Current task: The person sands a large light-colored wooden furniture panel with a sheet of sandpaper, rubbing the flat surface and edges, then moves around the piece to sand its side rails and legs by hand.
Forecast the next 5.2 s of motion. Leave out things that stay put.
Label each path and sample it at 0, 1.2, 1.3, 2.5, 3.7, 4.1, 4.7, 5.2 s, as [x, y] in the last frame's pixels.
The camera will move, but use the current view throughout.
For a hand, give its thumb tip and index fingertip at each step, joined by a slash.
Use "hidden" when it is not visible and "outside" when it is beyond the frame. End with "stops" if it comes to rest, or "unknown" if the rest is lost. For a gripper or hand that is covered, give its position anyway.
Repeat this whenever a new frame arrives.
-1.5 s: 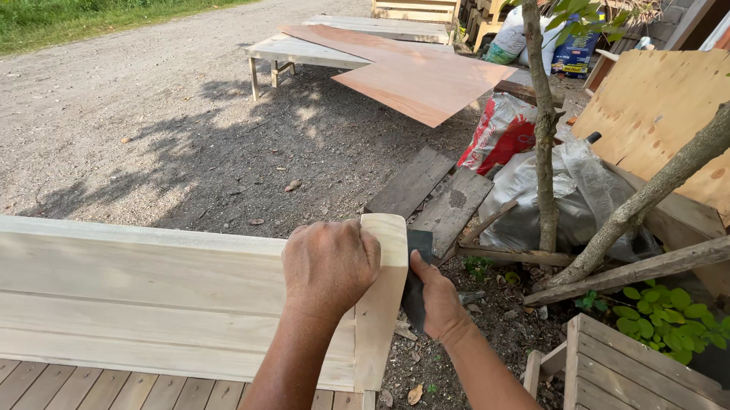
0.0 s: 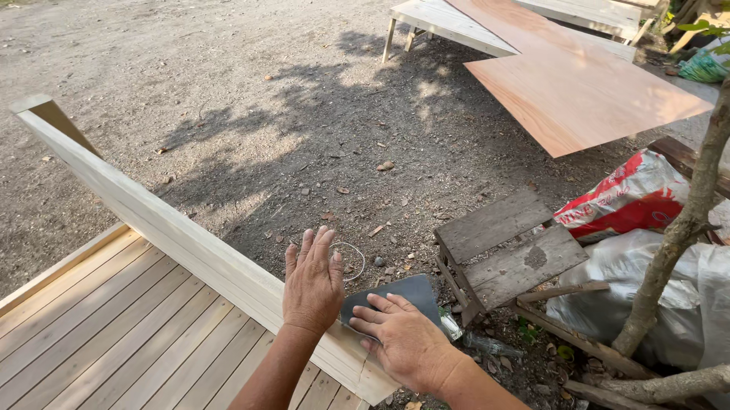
black sandpaper sheet: [395, 301] [378, 294] [354, 285] [356, 311] [336, 305] [290, 332] [244, 405] outside
left hand: [337, 255]/[329, 231] [301, 253]/[286, 240] [296, 253]/[281, 241] [253, 304]/[232, 298] [246, 339]/[238, 315] [282, 389]/[256, 348] outside [328, 401]/outside
right hand: [364, 345]/[354, 322] [383, 297]/[376, 315] [369, 286]/[362, 305] [370, 319]/[340, 313] [346, 282]/[335, 293] [278, 284]/[260, 308] [236, 351]/[218, 367] outside

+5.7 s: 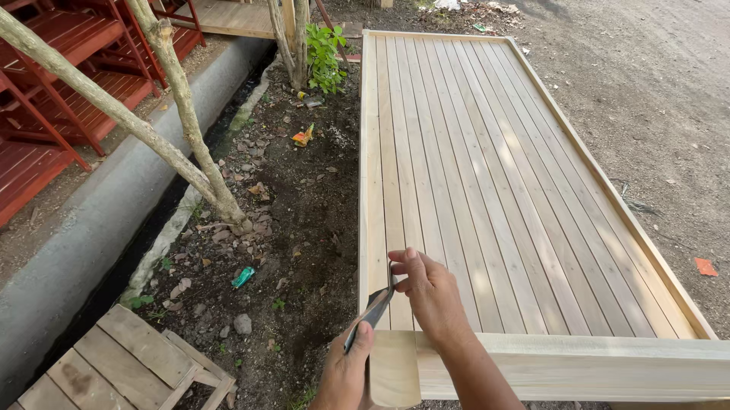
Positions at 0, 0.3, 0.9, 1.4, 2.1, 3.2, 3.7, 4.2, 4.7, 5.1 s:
black sandpaper sheet: [372, 312] [353, 351] [365, 342] [325, 326] [292, 340] [297, 260] [327, 274] [346, 343] [348, 350] [352, 346]
left hand: [361, 331]/[376, 330] [366, 340]/[373, 358] [372, 337]/[373, 344] [338, 329]/[346, 337] [302, 324]/[321, 317] [310, 273]/[327, 225] [338, 286]/[347, 241] [350, 326]/[357, 292] [353, 334]/[359, 313] [356, 338]/[362, 318]
right hand: [411, 249]/[393, 259] [421, 249]/[407, 255] [433, 249]/[413, 253] [376, 319]/[382, 319] [390, 300]/[387, 275] unknown

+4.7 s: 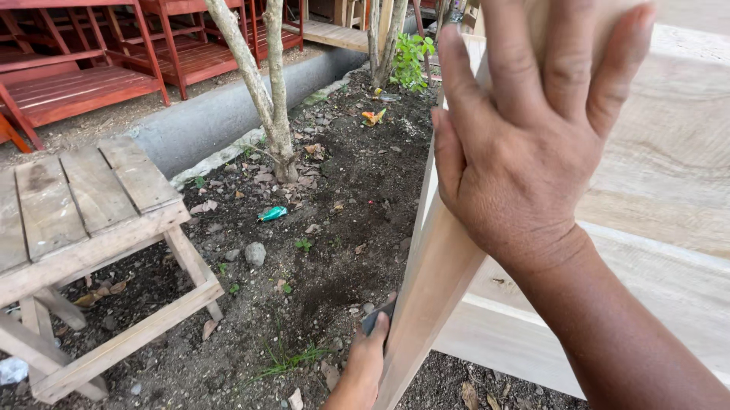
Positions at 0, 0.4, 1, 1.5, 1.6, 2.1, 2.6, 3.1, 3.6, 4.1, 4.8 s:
black sandpaper sheet: [378, 317] [383, 318] [378, 350] [373, 373] [379, 359] [386, 364] [411, 363] [419, 351] [426, 345] [429, 350] [418, 350]
left hand: [391, 291]/[403, 275] [393, 305]/[404, 288] [389, 346]/[396, 351] [405, 348]/[407, 356] [405, 340]/[407, 349] [410, 355]/[411, 360] [428, 348]/[429, 358] [439, 342]/[442, 348] [442, 333]/[448, 342] [448, 342]/[454, 353] [425, 341]/[438, 330]
right hand: [449, 106]/[459, 40] [456, 154]/[427, 130] [455, 209]/[426, 172] [438, 244]/[419, 217] [439, 247]/[417, 220] [430, 301]/[423, 280] [457, 306]/[444, 274] [462, 363]/[453, 331] [451, 379]/[453, 367] [458, 376]/[456, 361] [451, 405]/[440, 384]

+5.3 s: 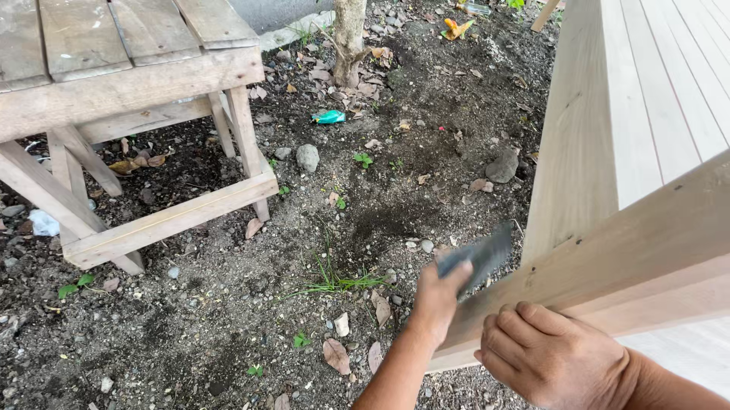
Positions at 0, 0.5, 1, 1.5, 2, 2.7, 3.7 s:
black sandpaper sheet: [477, 259] [584, 191] [585, 188] [587, 183] [582, 188] [513, 235] [505, 231]
left hand: [474, 272]/[476, 258] [536, 243]/[553, 227] [537, 245]/[545, 231] [535, 235]/[547, 224] [534, 241]/[545, 230] [494, 269]/[505, 259] [487, 259]/[498, 250]
right hand: [503, 366]/[494, 339] [504, 371]/[490, 342] [498, 366]/[480, 335] [494, 363]/[476, 333] [496, 364]/[482, 335] [490, 363]/[484, 341] [472, 357]/[478, 342]

